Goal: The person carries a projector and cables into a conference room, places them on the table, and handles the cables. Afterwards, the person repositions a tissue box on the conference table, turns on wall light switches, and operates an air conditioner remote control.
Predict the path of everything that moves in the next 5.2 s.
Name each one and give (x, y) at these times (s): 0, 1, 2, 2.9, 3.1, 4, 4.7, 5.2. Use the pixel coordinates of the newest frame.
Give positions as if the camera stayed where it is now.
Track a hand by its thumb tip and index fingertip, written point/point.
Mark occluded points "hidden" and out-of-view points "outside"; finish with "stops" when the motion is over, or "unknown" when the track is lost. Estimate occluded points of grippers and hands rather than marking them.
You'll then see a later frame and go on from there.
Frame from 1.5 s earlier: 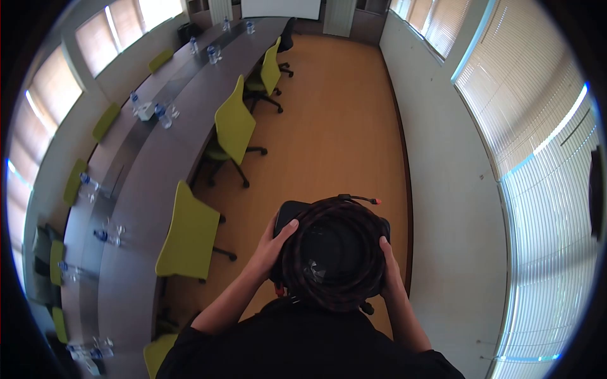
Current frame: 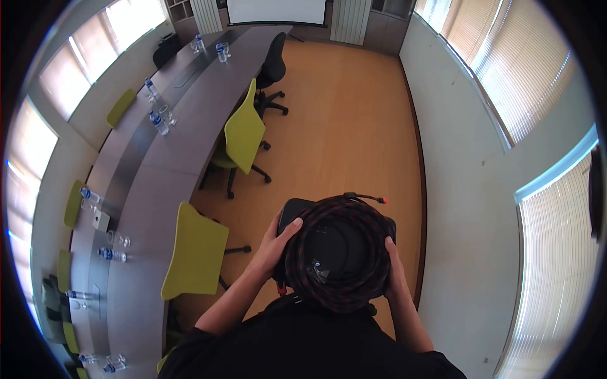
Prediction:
black Acer projector: (336, 246) (326, 87) (285, 40) (240, 52) (232, 57) (226, 65) stops
coiled red-and-black braided HDMI cable: (337, 253) (327, 83) (286, 37) (241, 49) (233, 54) (225, 63) stops
black power cord: (326, 267) (323, 83) (285, 33) (241, 44) (233, 49) (226, 58) stops
left hand: (299, 218)/(291, 209) (301, 66)/(294, 78) (265, 32)/(260, 43) (223, 50)/(219, 62) (215, 55)/(212, 68) (211, 66)/(207, 77) stops
right hand: (390, 238)/(372, 238) (351, 70)/(346, 84) (295, 26)/(292, 37) (244, 38)/(243, 47) (235, 44)/(235, 53) (226, 53)/(225, 60) (226, 55)/(226, 63) (226, 57)/(227, 65)

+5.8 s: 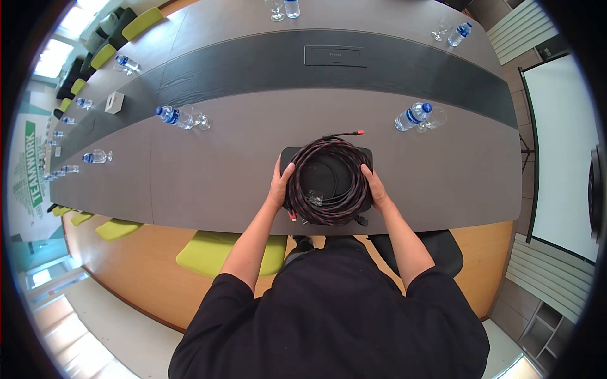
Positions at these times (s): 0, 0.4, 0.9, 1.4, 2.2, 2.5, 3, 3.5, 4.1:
left hand: (291, 163)/(285, 154) (291, 164)/(284, 155) (300, 173)/(277, 156) (301, 174)/(289, 160) (300, 171)/(288, 163) (299, 169)/(288, 160) (300, 167)/(287, 157) (296, 165)/(284, 158) (297, 163)/(288, 153)
right hand: (363, 164)/(358, 162) (364, 165)/(359, 161) (348, 177)/(376, 155) (350, 175)/(368, 160) (350, 170)/(366, 158) (352, 165)/(366, 155) (351, 163)/(365, 153) (348, 157)/(360, 146) (348, 155)/(361, 148)

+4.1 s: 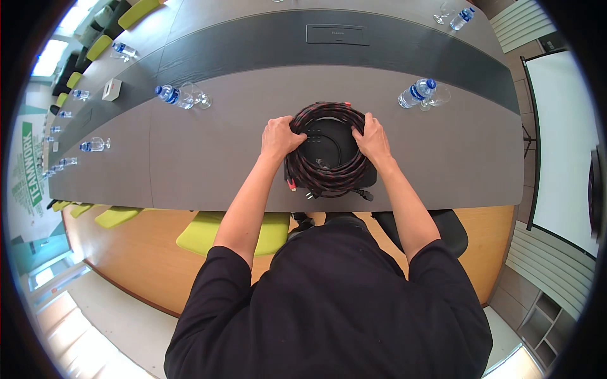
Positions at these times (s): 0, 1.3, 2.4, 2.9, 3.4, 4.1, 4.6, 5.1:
coiled red-and-black braided HDMI cable: (327, 150) (333, 151) (329, 153) (304, 158) (305, 147) (307, 144) (247, 162) (167, 254)
black power cord: (326, 162) (326, 162) (326, 162) (326, 162) (326, 162) (326, 162) (282, 169) (275, 173)
left hand: (301, 135)/(291, 125) (311, 133)/(303, 125) (300, 131)/(293, 127) (276, 131)/(271, 132) (283, 122)/(277, 125) (283, 130)/(281, 123) (194, 156)/(198, 147) (132, 194)/(136, 196)
right hand: (353, 128)/(366, 121) (361, 129)/(368, 125) (349, 123)/(357, 130) (321, 118)/(337, 131) (330, 110)/(334, 104) (338, 96)/(318, 103) (315, 138)/(307, 143) (294, 158)/(311, 172)

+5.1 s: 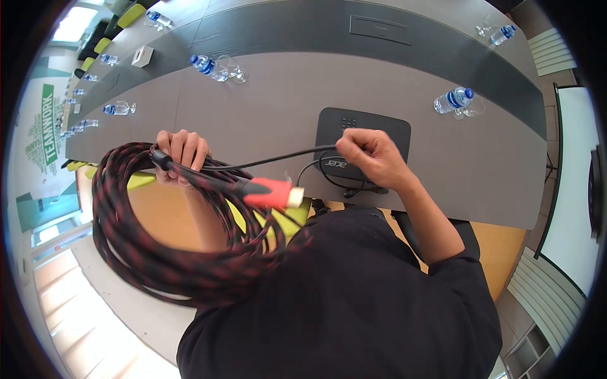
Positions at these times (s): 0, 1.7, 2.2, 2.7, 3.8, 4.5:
coiled red-and-black braided HDMI cable: (188, 224) (215, 183) (249, 153) (258, 143) (256, 153) (256, 153)
black power cord: (322, 153) (451, 160) (458, 170) (463, 182) (376, 174) (379, 184)
left hand: (158, 156)/(162, 160) (206, 143)/(204, 145) (226, 142)/(225, 141) (232, 149)/(232, 147) (364, 221)/(366, 190) (362, 205)/(357, 196)

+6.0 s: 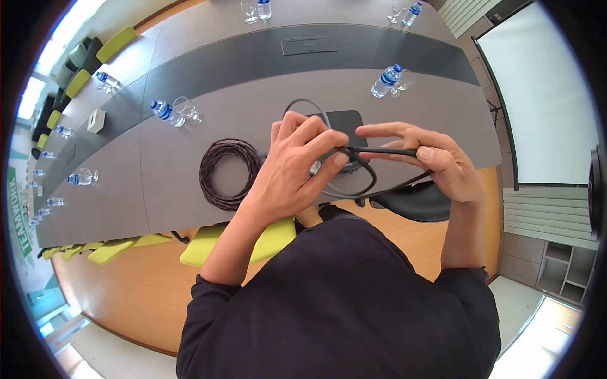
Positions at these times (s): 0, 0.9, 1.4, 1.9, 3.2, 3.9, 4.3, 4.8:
black power cord: (358, 159) (359, 121) (373, 136) (380, 128) (367, 131) (372, 107) (384, 100) (371, 172)
left hand: (344, 155)/(339, 143) (269, 86)/(294, 100) (334, 150)/(329, 105) (347, 102)/(336, 116) (328, 121)/(326, 120) (276, 135)/(273, 151) (266, 155)/(265, 166) (221, 153)/(235, 126)
right hand: (421, 146)/(409, 163) (443, 105)/(436, 129) (436, 111)/(416, 131) (434, 122)/(419, 143) (409, 147)/(398, 150) (503, 109)/(486, 140) (547, 116)/(519, 141) (537, 157)/(524, 170)

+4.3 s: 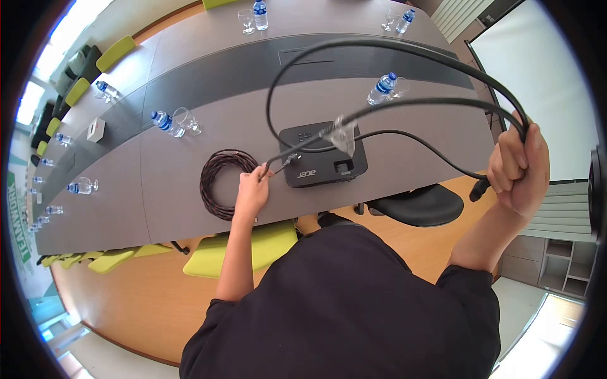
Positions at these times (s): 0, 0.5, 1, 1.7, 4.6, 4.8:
black power cord: (379, 109) (369, 178) (365, 225) (341, 160) (418, 144) (420, 136)
left hand: (266, 165)/(265, 176) (223, 164)/(236, 137) (253, 131)/(265, 122) (343, 146)/(347, 113) (285, 125)/(283, 135) (285, 125)/(282, 135)
right hand: (535, 116)/(508, 141) (525, 155)/(515, 169) (443, 198)/(460, 189) (376, 117)/(359, 134) (425, 162)/(432, 169) (397, 152)/(400, 150)

